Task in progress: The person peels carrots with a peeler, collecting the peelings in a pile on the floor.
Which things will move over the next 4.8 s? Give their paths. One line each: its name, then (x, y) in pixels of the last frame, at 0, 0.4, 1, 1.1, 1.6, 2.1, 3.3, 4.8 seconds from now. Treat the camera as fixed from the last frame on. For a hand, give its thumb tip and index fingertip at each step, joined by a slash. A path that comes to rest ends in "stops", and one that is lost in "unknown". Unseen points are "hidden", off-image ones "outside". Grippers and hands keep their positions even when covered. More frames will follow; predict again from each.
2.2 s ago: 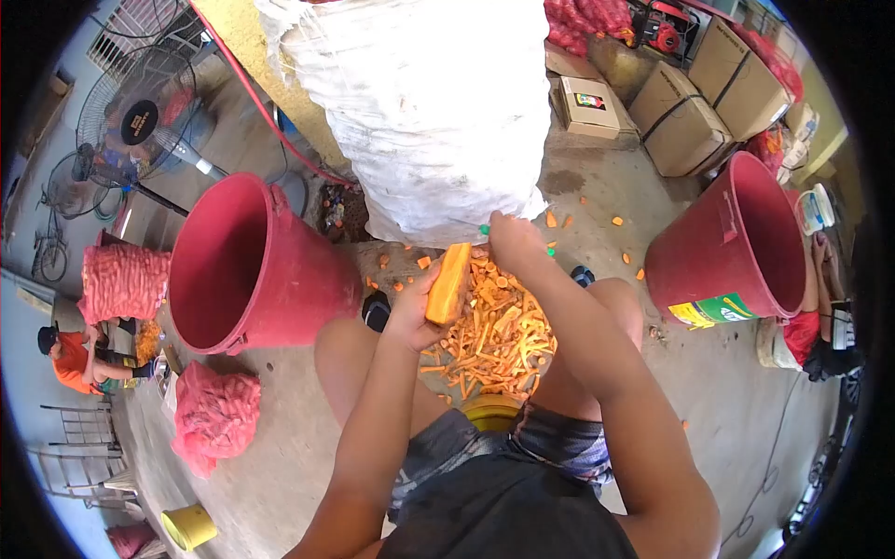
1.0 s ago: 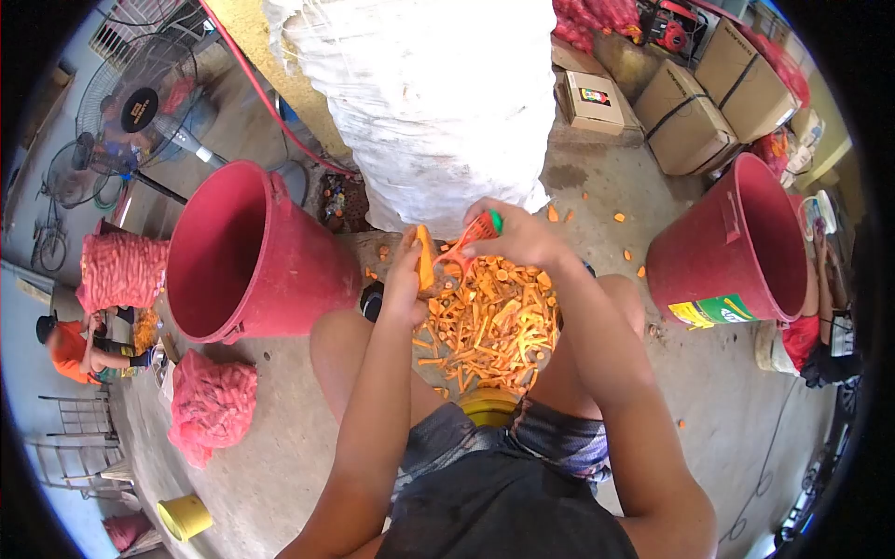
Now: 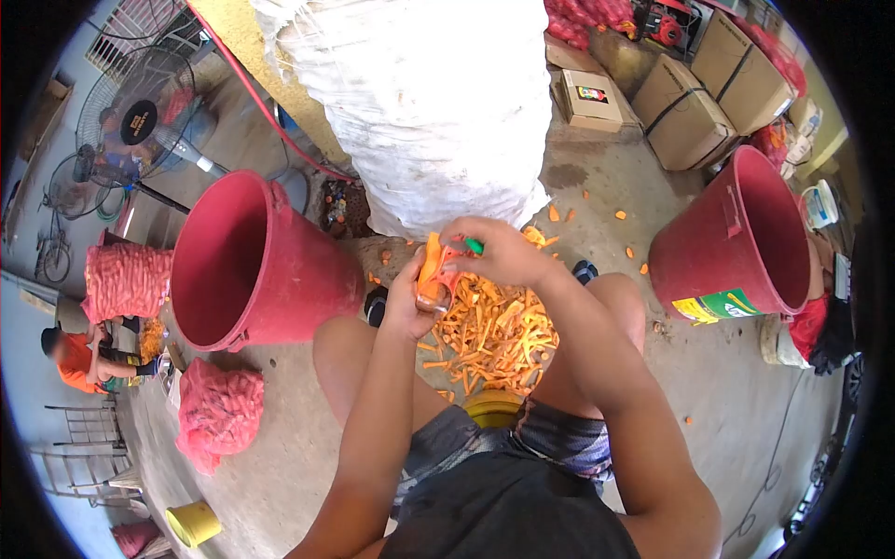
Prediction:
orange carrot: (431, 268) (439, 286) (441, 284) (441, 290) (443, 286) (441, 281) (440, 287) (411, 257)
orange-red Y-shaped peeler: (447, 268) (482, 216) (475, 228) (486, 222) (478, 228) (459, 262) (488, 215) (453, 307)
green-handled knife: (473, 245) (510, 200) (502, 211) (511, 205) (503, 208) (482, 240) (516, 195) (442, 265)
left hand: (417, 248)/(439, 246) (427, 263)/(452, 265) (431, 260)/(456, 262) (433, 262)/(460, 266) (430, 259)/(455, 257) (426, 252)/(446, 246) (430, 260)/(457, 257) (395, 237)/(390, 221)
right hand: (454, 266)/(446, 240) (486, 218)/(491, 199) (480, 227)/(485, 208) (487, 220)/(494, 199) (481, 233)/(485, 204) (464, 269)/(461, 234) (491, 221)/(499, 197) (421, 293)/(453, 270)

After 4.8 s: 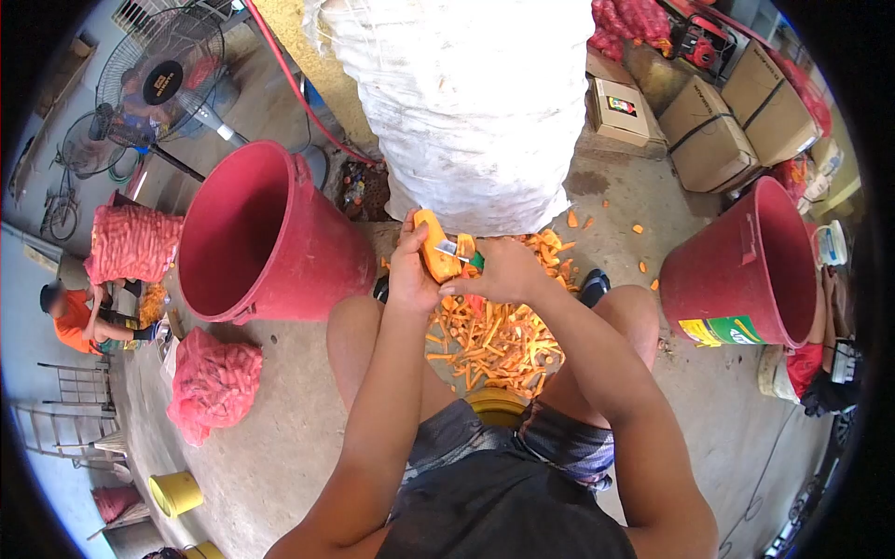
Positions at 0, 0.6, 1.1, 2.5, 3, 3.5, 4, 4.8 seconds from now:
orange carrot: hidden hidden hidden hidden hidden (424, 76) (462, 243) (455, 262)
orange-red Y-shaped peeler: (474, 300) (476, 301) (463, 298) (536, 185) (531, 192) (512, 208) (478, 258) (474, 257)
green-handled knife: (467, 257) (481, 243) (480, 248) (559, 174) (550, 178) (538, 192) (489, 238) (500, 231)
left hand: (423, 223)/(418, 207) (432, 228)/(437, 225) (421, 226)/(443, 228) (513, 5)/outside outside (416, 50)/(434, 60) (478, 241)/(464, 246) (456, 241)/(468, 230)
right hand: (444, 283)/(476, 264) (454, 278)/(489, 245) (458, 260)/(486, 249) (560, 181)/(554, 173) (552, 184)/(546, 178) (532, 199)/(526, 190) (491, 247)/(484, 231) (476, 262)/(484, 234)

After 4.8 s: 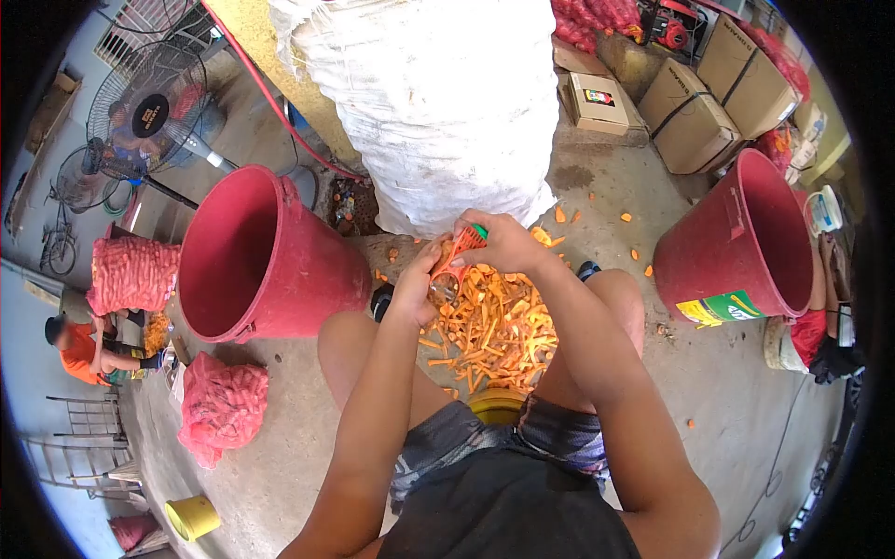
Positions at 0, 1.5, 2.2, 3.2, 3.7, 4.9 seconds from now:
orange-red Y-shaped peeler: (456, 259) (456, 266) (475, 226) (466, 251) (468, 247) (488, 224)
green-handled knife: (478, 231) (474, 242) (500, 205) (483, 231) (490, 225) (508, 205)
right hand: (458, 263)/(463, 236) (459, 276)/(459, 239) (480, 231)/(489, 201) (467, 266)/(470, 231) (472, 256)/(478, 224) (497, 224)/(501, 202)

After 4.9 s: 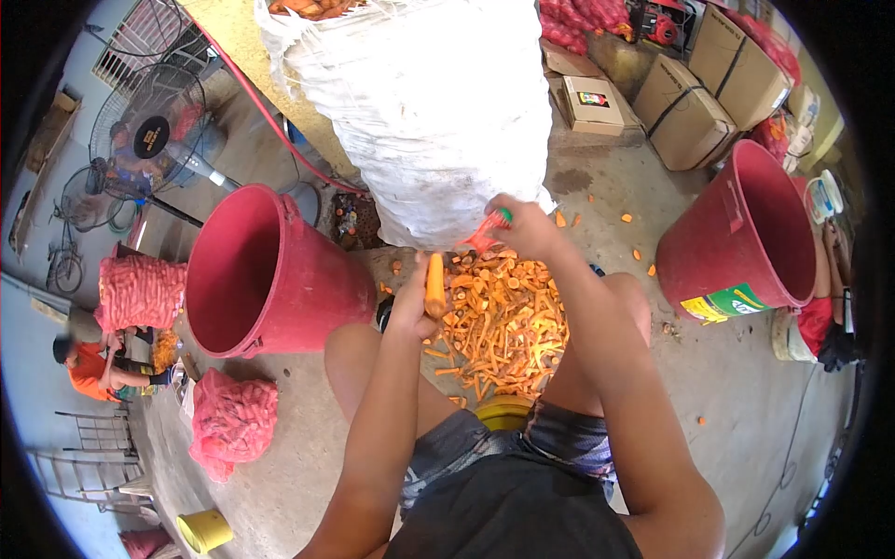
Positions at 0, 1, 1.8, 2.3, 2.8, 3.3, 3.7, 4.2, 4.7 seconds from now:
orange carrot: hidden hidden hidden hidden hidden outside (434, 249) (438, 268) (434, 275)
orange-red Y-shaped peeler: (484, 233) hidden (521, 233) (522, 215) (518, 215) (520, 219) (479, 263) (506, 294) (458, 270)
green-handled knife: (503, 214) (508, 238) (522, 211) (521, 195) (518, 195) (522, 194) (492, 239) (484, 260) (478, 245)
left hand: (423, 252)/(442, 261) (412, 255)/(422, 263) outside outside outside (321, 1)/outside (429, 234)/(436, 223) (449, 274)/(448, 273) (425, 258)/(433, 241)
right hand: (493, 233)/(496, 210) (522, 252)/(519, 243) (543, 220)/(533, 209) (534, 203)/(529, 197) (534, 203)/(527, 198) (535, 203)/(529, 197) (492, 249)/(484, 238) (501, 270)/(499, 267) (462, 280)/(463, 250)

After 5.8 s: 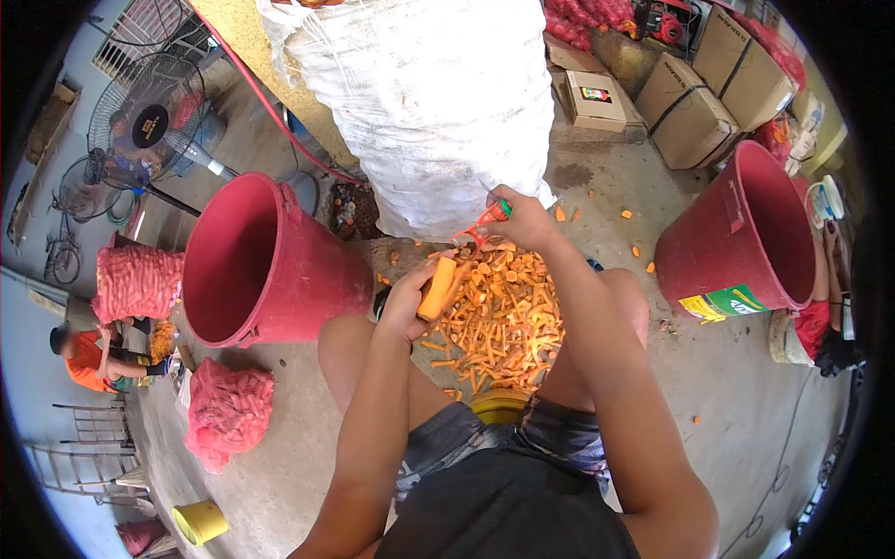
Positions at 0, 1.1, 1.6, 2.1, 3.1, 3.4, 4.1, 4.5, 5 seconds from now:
orange carrot: (439, 288) (435, 286) (437, 285) (435, 283) (440, 286) (433, 280) (442, 289) (439, 288) (423, 262)
orange-red Y-shaped peeler: (480, 225) (480, 224) (474, 225) (473, 227) (471, 227) (444, 282) (475, 225) (464, 238) (447, 264)
green-handled knife: (502, 205) (504, 207) (500, 208) (500, 208) (499, 209) (470, 256) (503, 210) (495, 218) (449, 267)
left hand: (433, 264)/(450, 256) (427, 258)/(448, 252) (429, 260)/(450, 258) (425, 256)/(448, 253) (430, 257)/(453, 259) (421, 252)/(442, 250) (429, 257)/(454, 258) (426, 256)/(450, 250) (405, 243)/(419, 249)
right hand: (479, 237)/(491, 209) (478, 237)/(486, 211) (476, 239)/(481, 210) (470, 239)/(470, 208) (474, 236)/(474, 215) (449, 278)/(443, 253) (481, 227)/(482, 201) (473, 235)/(473, 207) (466, 270)/(453, 249)

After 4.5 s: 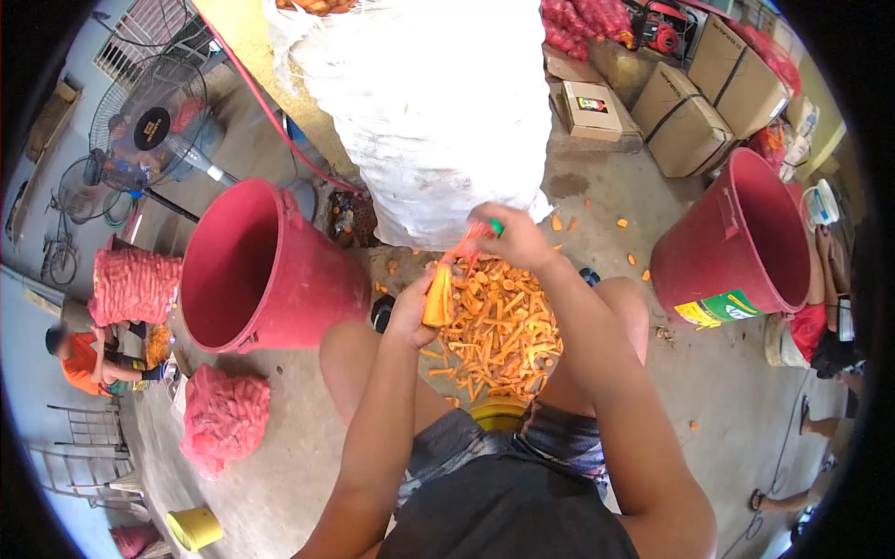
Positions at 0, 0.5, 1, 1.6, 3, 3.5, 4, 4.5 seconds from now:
orange carrot: (439, 295) (423, 270) (433, 286) (205, 271) hidden hidden hidden hidden
orange carrot: hidden hidden hidden hidden outside (440, 237) (436, 258) (441, 267)
orange-red Y-shaped peeler: (464, 246) (447, 272) (528, 264) (592, 259) (549, 257) (469, 260) (493, 285) (460, 264)
green-handled knife: (495, 226) (449, 275) (492, 245) hidden (548, 233) (485, 239) (486, 257) (484, 242)
left hand: (427, 263)/(450, 258) (406, 250)/(419, 257) (421, 259)/(428, 267) (211, 214)/(224, 173) outside (455, 235)/(449, 242) (439, 257)/(444, 255) (432, 252)/(438, 237)
right hand: (473, 244)/(473, 216) (466, 278)/(453, 257) (507, 257)/(505, 248) (602, 240)/(597, 237) (559, 239)/(548, 234) (484, 248)/(476, 234) (493, 267)/(489, 261) (461, 272)/(464, 246)

